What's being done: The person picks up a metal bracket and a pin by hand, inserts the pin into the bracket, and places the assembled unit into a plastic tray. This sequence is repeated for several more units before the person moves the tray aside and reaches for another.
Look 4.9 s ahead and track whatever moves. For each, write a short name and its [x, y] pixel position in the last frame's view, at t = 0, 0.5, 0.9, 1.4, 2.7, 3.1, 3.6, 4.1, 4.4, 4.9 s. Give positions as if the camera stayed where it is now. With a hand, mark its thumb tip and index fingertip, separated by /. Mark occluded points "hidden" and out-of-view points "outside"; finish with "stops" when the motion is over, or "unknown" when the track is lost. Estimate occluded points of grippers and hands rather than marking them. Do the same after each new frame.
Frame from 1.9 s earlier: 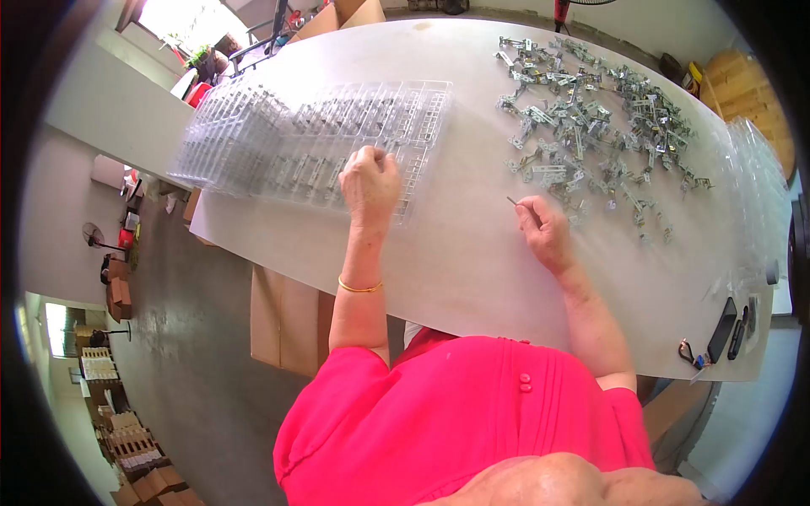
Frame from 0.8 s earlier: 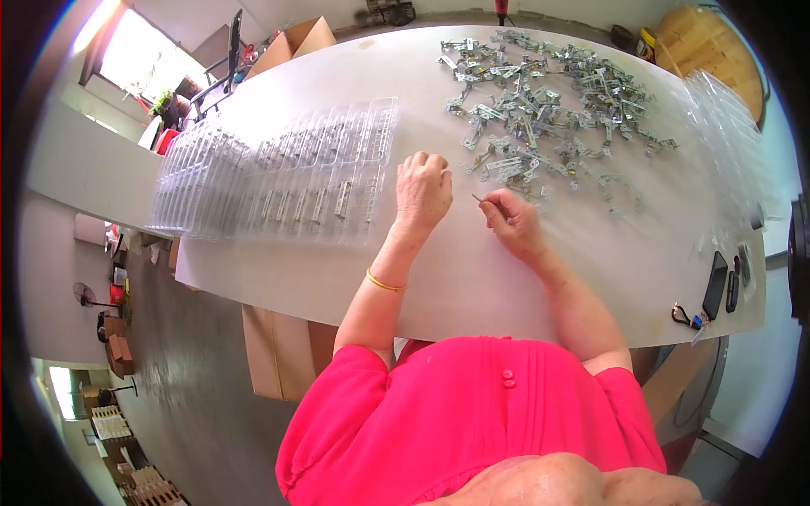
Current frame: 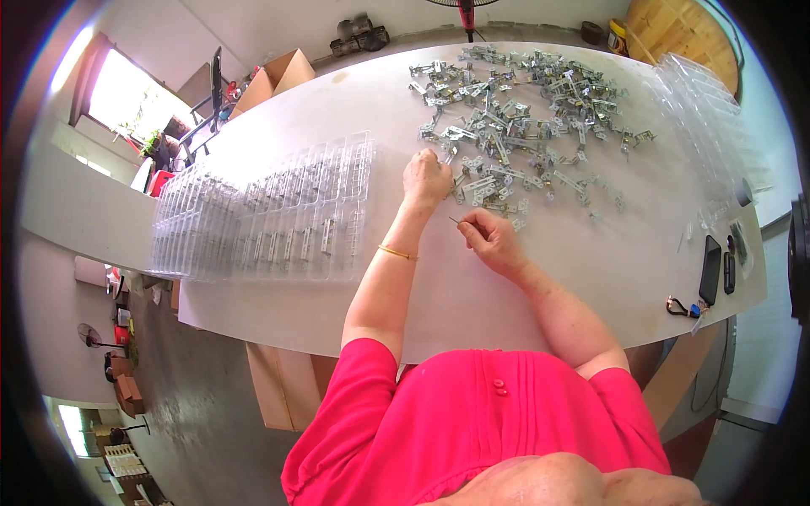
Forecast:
thin metal pin: [454, 220] [459, 213] [466, 207] [466, 208] [449, 217] [450, 220] stops
metal bracket: [448, 153] [433, 165] [431, 236] [447, 233] [440, 219] [443, 225] [447, 234] [440, 220] [440, 219] [442, 229]
left hand: [443, 165]/[432, 162] [415, 166]/[422, 171] [409, 234]/[416, 239] [443, 233]/[431, 228] [432, 218]/[434, 225] [439, 226]/[437, 226] [447, 235]/[444, 234] [432, 221]/[440, 229] [432, 221]/[441, 228] [436, 229]/[437, 233]

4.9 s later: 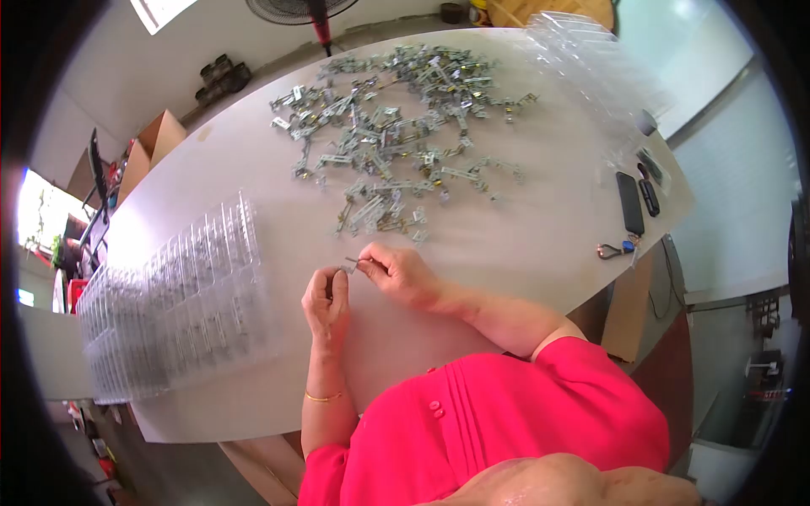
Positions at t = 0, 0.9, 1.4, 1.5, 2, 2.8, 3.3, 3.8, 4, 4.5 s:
thin metal pin: [352, 261] [358, 260] [356, 259] [354, 263] [367, 232] [347, 264] [349, 260] [349, 262] [347, 265] [349, 255]
left hand: [338, 272]/[341, 276] [343, 276]/[345, 280] [346, 271]/[358, 279] [345, 271]/[357, 280] [338, 276]/[339, 249] [336, 272]/[351, 278] [336, 272]/[351, 278] [346, 275]/[349, 284] [352, 278]/[352, 286] [330, 274]/[344, 285]
right hand: [362, 265]/[362, 260] [365, 249]/[365, 250] [364, 262]/[357, 258] [363, 261]/[359, 258] [375, 239]/[368, 238] [359, 269]/[356, 267] [360, 266]/[359, 263] [357, 270]/[352, 260] [358, 268]/[354, 263] [357, 262]/[358, 263]

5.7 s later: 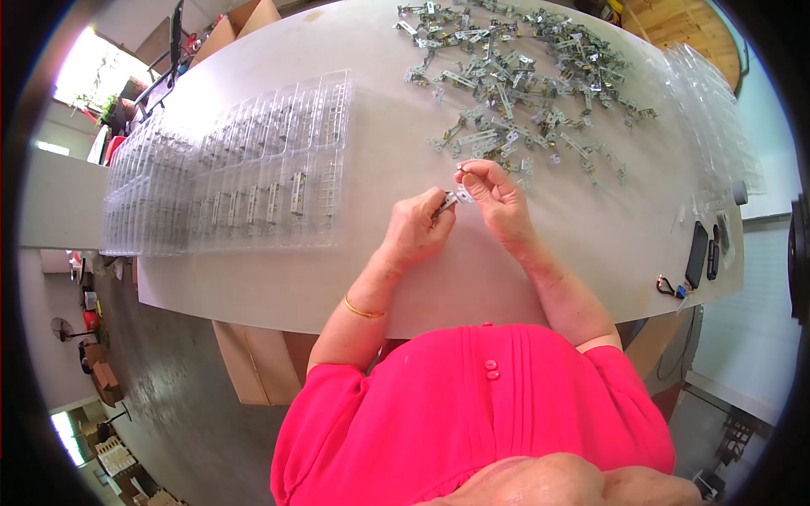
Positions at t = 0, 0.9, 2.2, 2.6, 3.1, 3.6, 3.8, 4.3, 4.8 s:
metal bracket: [449, 201] [446, 170] [417, 175] [411, 166] [296, 101] [309, 107] [310, 109] stops
metal bracket: hidden hidden hidden hidden hidden [456, 136] [456, 136] [461, 125] [423, 179]
left hand: [448, 205]/[435, 212] [440, 189]/[440, 182] [416, 183]/[409, 175] [408, 180]/[402, 178] [294, 108]/[290, 110] [309, 105]/[297, 109] [359, 98]/[344, 98] [434, 126]/[430, 121] [391, 171]/[396, 174]

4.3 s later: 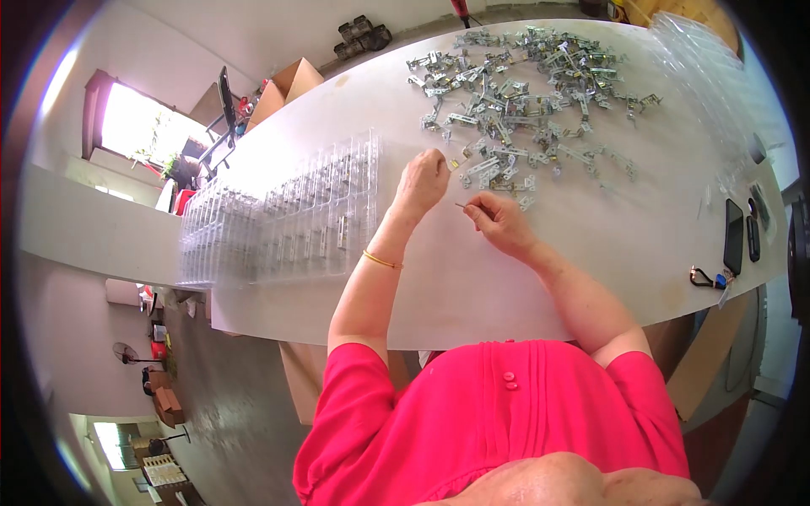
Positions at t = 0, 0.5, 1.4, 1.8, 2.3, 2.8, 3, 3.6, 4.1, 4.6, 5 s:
thin metal pin: [461, 205] [469, 193] [469, 191] [465, 201] [463, 202] [458, 207] [461, 200] [458, 202] [453, 203] [469, 193] [455, 213]
metal bracket: [461, 159] [433, 210] [444, 200] [453, 201] [451, 205] [451, 212] [462, 220] [443, 204] [456, 213] [461, 223] [442, 223]
left hand: [442, 165]/[439, 161] [410, 207]/[417, 209] [439, 201]/[444, 204] [445, 203]/[450, 205] [445, 205]/[449, 207] [458, 213]/[457, 211] [463, 219]/[463, 216] [434, 204]/[442, 205] [452, 214]/[453, 209] [458, 223]/[458, 224] [441, 209]/[448, 216]

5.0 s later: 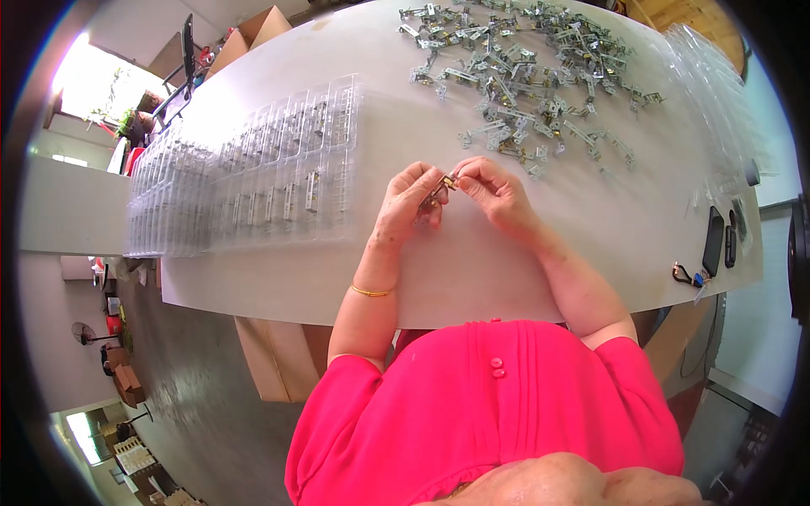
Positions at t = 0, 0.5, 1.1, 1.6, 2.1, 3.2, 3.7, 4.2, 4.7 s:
thin metal pin: [453, 178] [473, 153] [454, 170] [452, 169] [462, 162] [451, 166] [459, 169] [463, 164] [466, 154]
metal bracket: [440, 188] [443, 168] [443, 169] [444, 173] [459, 189] [458, 181] [454, 199] [457, 180] [451, 153]
left hand: [436, 172]/[441, 180] [437, 172]/[445, 153] [435, 169]/[445, 181] [440, 174]/[443, 183] [455, 188]/[453, 194] [449, 184]/[447, 190] [465, 204]/[454, 202] [451, 189]/[453, 181] [443, 178]/[450, 162]
right hand: [462, 183]/[460, 182] [481, 158]/[470, 163] [462, 178]/[460, 178] [463, 179]/[463, 166] [469, 171]/[469, 169] [469, 168]/[460, 172] [464, 176]/[462, 169] [470, 167]/[465, 167] [477, 164]/[474, 157]

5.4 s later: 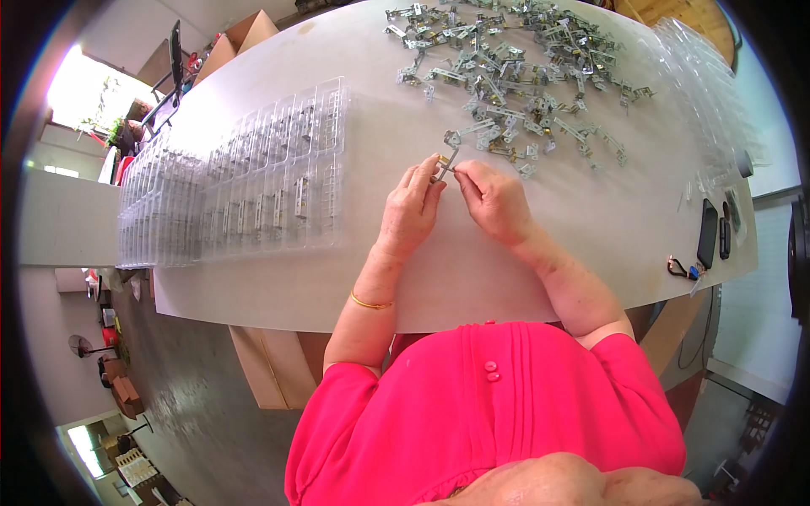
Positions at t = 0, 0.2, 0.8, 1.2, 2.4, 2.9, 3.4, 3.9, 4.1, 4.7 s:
thin metal pin: [451, 170] [447, 179] [445, 175] [446, 172] [446, 170] [446, 171] [442, 176] [440, 199] hidden hidden
metal bracket: [445, 158] [448, 160] [433, 169] [432, 170] [310, 174] [321, 183] [326, 185] [328, 194] stops
left hand: [439, 183]/[436, 157] [438, 184]/[437, 158] [417, 181]/[416, 177] [425, 183]/[416, 176] [309, 183]/[305, 187] [323, 188]/[317, 191] [333, 178]/[323, 181] [462, 128]/[462, 120] [467, 132]/[467, 122] [492, 139]/[496, 128]
right hand: [461, 179]/[460, 173] [457, 183]/[455, 180] [456, 179]/[458, 177] [457, 177]/[457, 176] [458, 175]/[459, 175] [458, 175]/[459, 174] [456, 180]/[457, 177] [446, 205]/[447, 201] [444, 204]/[443, 199] [452, 202]/[456, 204]

